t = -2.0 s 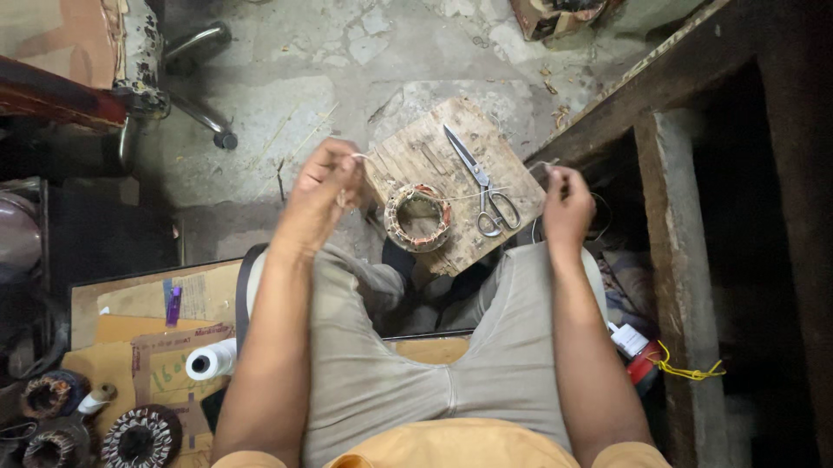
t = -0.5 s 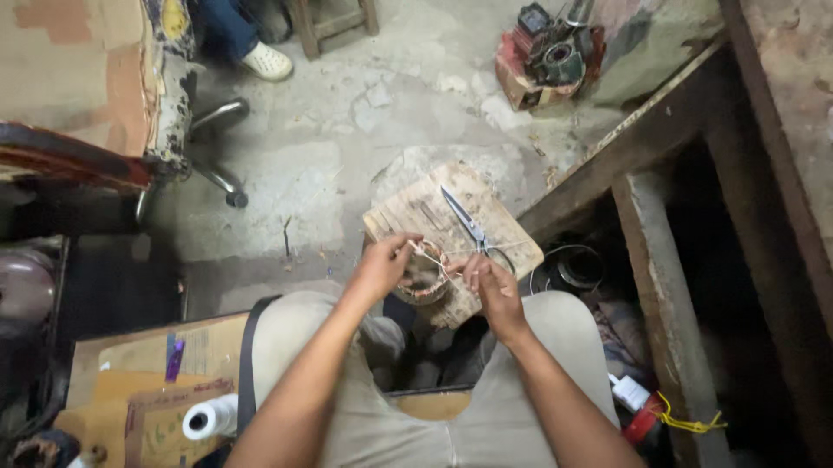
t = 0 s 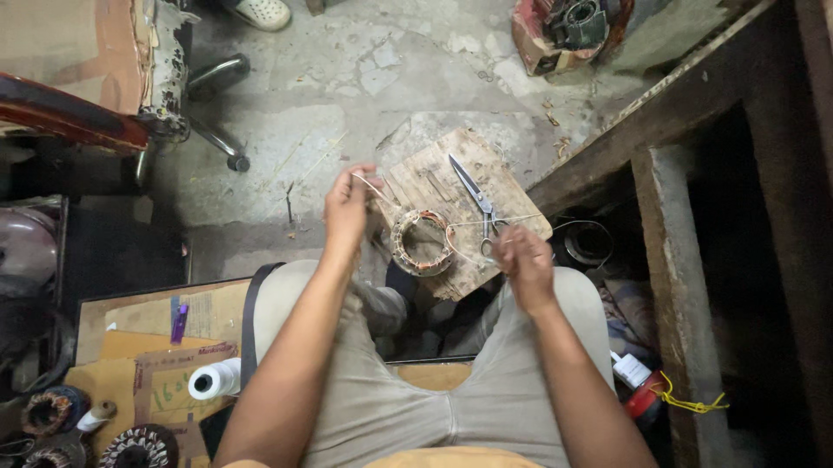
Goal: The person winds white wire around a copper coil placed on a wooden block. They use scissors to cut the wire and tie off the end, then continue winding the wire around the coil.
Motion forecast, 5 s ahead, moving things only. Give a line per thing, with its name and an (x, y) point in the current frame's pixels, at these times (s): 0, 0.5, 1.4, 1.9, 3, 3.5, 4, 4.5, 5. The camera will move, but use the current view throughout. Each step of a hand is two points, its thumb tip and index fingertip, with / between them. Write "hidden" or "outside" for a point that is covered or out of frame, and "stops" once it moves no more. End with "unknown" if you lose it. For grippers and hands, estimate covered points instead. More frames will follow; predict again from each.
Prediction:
copper coil stator ring: (423, 242) (423, 242) (423, 242) (423, 242) (423, 242) (423, 242) (423, 242) (422, 221) (414, 214)
white binding wire: (456, 234) (453, 188) (437, 248) (436, 327) (483, 267) (441, 270) (449, 256) (455, 234) (436, 233)
left hand: (361, 174)/(375, 167) (331, 164)/(352, 158) (192, 173)/(200, 156) (353, 265)/(351, 264) (451, 230)/(489, 259) (438, 213)/(444, 207) (439, 228)/(443, 220) (424, 248)/(423, 230) (406, 231)/(407, 211)
right hand: (520, 235)/(512, 257) (596, 212)/(572, 220) (611, 320)/(605, 319) (586, 333)/(597, 328) (501, 339)/(498, 335) (516, 265)/(493, 256) (485, 218)/(469, 219) (464, 238)/(468, 234) (445, 238)/(447, 234)

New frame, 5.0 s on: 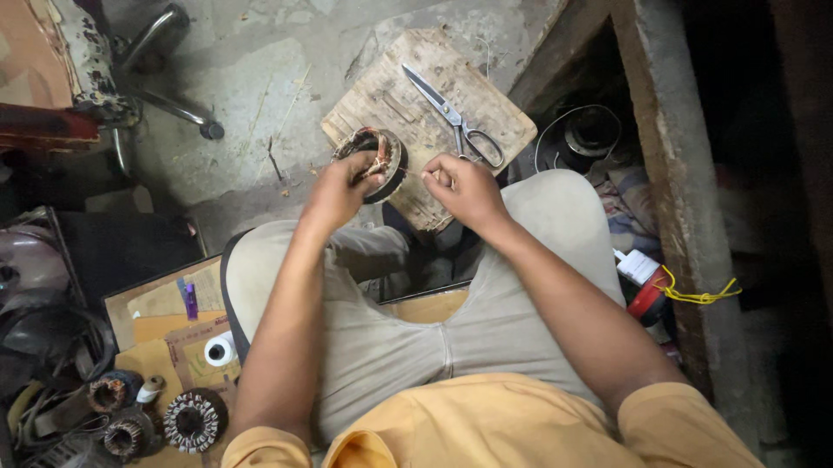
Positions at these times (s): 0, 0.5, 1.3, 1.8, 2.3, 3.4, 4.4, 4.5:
copper coil stator ring: (374, 162) (375, 164) (383, 170) (388, 179) (396, 183) stops
white binding wire: (415, 174) (414, 174) (414, 189) (409, 200) (423, 200) (427, 196) (427, 198) (432, 203)
left hand: (383, 179)/(381, 156) (387, 183)/(383, 158) (401, 202)/(400, 176) (362, 156)/(366, 144) (387, 181)/(385, 170) (382, 177)/(380, 165) (384, 181)/(387, 160) (403, 189)/(407, 178)
right hand: (426, 177)/(429, 172) (425, 175)/(428, 171) (417, 192)/(427, 187) (424, 207)/(436, 196) (431, 209)/(438, 214) (440, 201)/(451, 211) stops

